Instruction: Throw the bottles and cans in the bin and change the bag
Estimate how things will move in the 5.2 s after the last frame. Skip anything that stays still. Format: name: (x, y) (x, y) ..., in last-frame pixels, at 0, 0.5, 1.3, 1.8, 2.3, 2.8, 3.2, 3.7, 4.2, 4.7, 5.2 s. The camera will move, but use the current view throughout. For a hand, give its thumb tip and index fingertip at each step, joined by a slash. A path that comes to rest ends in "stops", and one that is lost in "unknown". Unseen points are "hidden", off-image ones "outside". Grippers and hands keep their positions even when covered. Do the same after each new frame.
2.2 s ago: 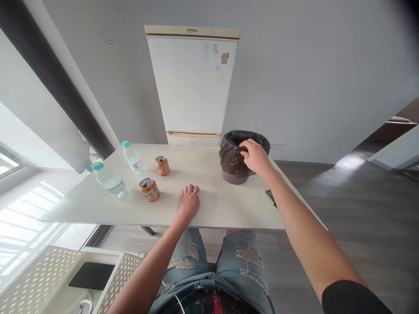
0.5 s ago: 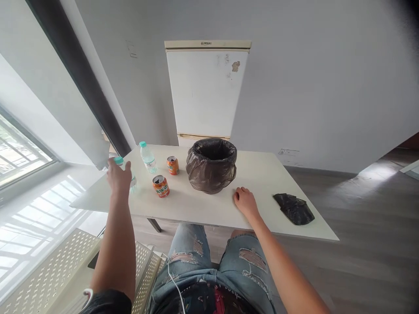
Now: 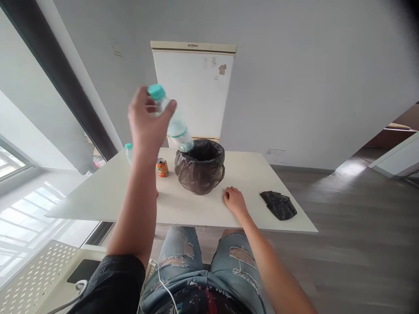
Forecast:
clear bottle with teal cap: (173, 121) (197, 148) (192, 159) stops
clear bottle with teal cap: (130, 154) (130, 154) (130, 154) (163, 135) (185, 122) (194, 150) (190, 152) stops
orange soda can: (151, 189) (151, 189) (151, 189) (151, 189) (151, 189) (151, 189) (151, 189) (152, 190) (177, 174) (213, 152) hidden
left hand: (171, 105)/(160, 102) (197, 153)/(196, 144) (166, 128)/(163, 127) unknown

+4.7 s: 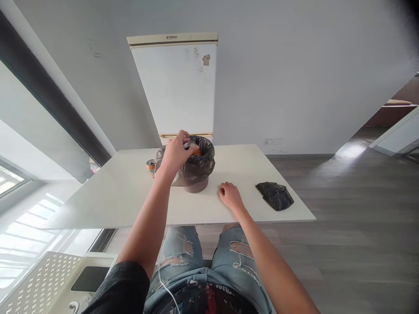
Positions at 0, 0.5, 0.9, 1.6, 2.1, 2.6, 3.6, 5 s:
orange soda can: (151, 167) (151, 167) (153, 169) (179, 139) (198, 151) (192, 152) stops
black bin bag: (190, 162) (190, 162) (190, 162) (190, 162) (190, 162) (190, 162) (190, 147) (194, 144)
left hand: (196, 146)/(190, 138) (144, 154)/(134, 152) (157, 168)/(150, 166) (181, 137)/(171, 127) (201, 153)/(192, 153) (153, 156)/(153, 161) (140, 135)/(140, 136) (158, 128)/(165, 135)
right hand: (223, 190)/(223, 194) (223, 190)/(223, 194) (223, 190)/(222, 194) (223, 190)/(222, 194) (223, 189)/(223, 194) (222, 188)/(224, 192) (231, 127)/(235, 131) (231, 126)/(230, 131)

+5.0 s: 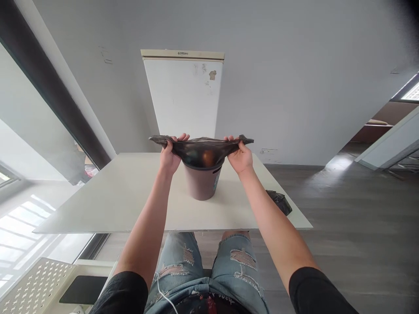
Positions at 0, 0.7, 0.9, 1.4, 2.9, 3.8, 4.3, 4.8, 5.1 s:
black bin bag: (202, 151) (206, 154) (206, 156) (206, 155) (199, 155) (243, 168) (272, 177) (255, 185) (253, 187)
left hand: (172, 134)/(177, 141) (207, 145)/(206, 149) (210, 149)/(211, 149) (199, 148)/(205, 149) (194, 145)/(196, 139) (170, 189)/(172, 188) stops
right hand: (238, 137)/(237, 140) (206, 145)/(213, 142) (200, 150)/(208, 144) (206, 153)/(214, 146) (201, 159)/(201, 152) unknown

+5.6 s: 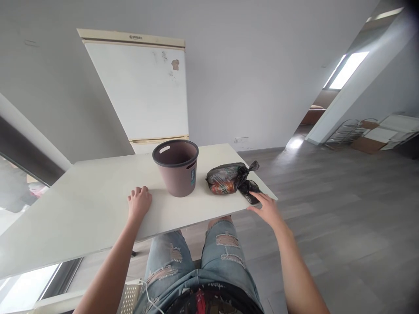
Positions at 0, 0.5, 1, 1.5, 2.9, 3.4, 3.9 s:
black bin bag: (250, 192) (253, 199) (196, 194) (176, 228) (181, 267) (182, 258) (177, 254)
left hand: (147, 194)/(148, 191) (147, 194)/(148, 191) (154, 197)/(165, 196) (183, 215)/(176, 226) (184, 260)/(184, 250) (158, 257)/(157, 267) (139, 235)/(144, 225)
right hand: (248, 205)/(247, 194) (263, 202)/(262, 198) (216, 191)/(214, 189) (191, 223)/(188, 214) (208, 215)/(202, 219) (251, 233)/(252, 242) (242, 263)/(246, 266)

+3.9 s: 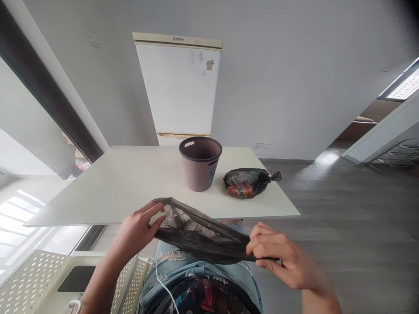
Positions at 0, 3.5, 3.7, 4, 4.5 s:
black bin bag: (203, 234) (188, 184) (195, 181) (191, 178) (202, 175)
left hand: (161, 215)/(165, 207) (162, 209)/(158, 180) (161, 205)/(156, 174) (160, 189)/(150, 164) (177, 190)/(181, 177)

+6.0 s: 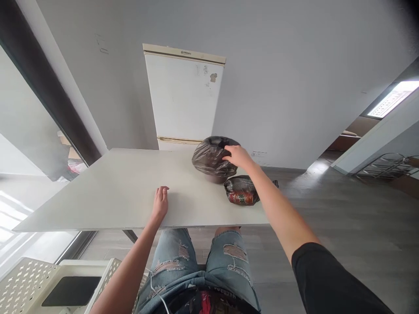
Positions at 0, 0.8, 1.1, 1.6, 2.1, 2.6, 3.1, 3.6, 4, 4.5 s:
small mauve plastic bin: (217, 163) (245, 162) stops
black bin bag: (243, 190) (246, 192) (216, 185) (185, 168) (187, 167) (192, 167) (195, 167) (199, 168) (194, 169) (191, 169)
black bin bag: (216, 157) (248, 157) stops
left hand: (165, 189)/(169, 191) (171, 198)/(176, 195) (176, 194)/(180, 192) (180, 177)/(182, 176) (182, 182)/(187, 176) (178, 175)/(180, 175) (165, 174)/(167, 173) (175, 173)/(173, 169) (171, 171)/(172, 171) (168, 171)/(175, 178)
right hand: (223, 158)/(223, 154) (263, 191)/(263, 187) (226, 199)/(225, 192) (198, 178)/(197, 174) (200, 178)/(198, 177) (210, 169)/(207, 174) (224, 168)/(219, 172) (224, 170)/(223, 169) (213, 172)/(214, 169) (206, 174)/(204, 179)

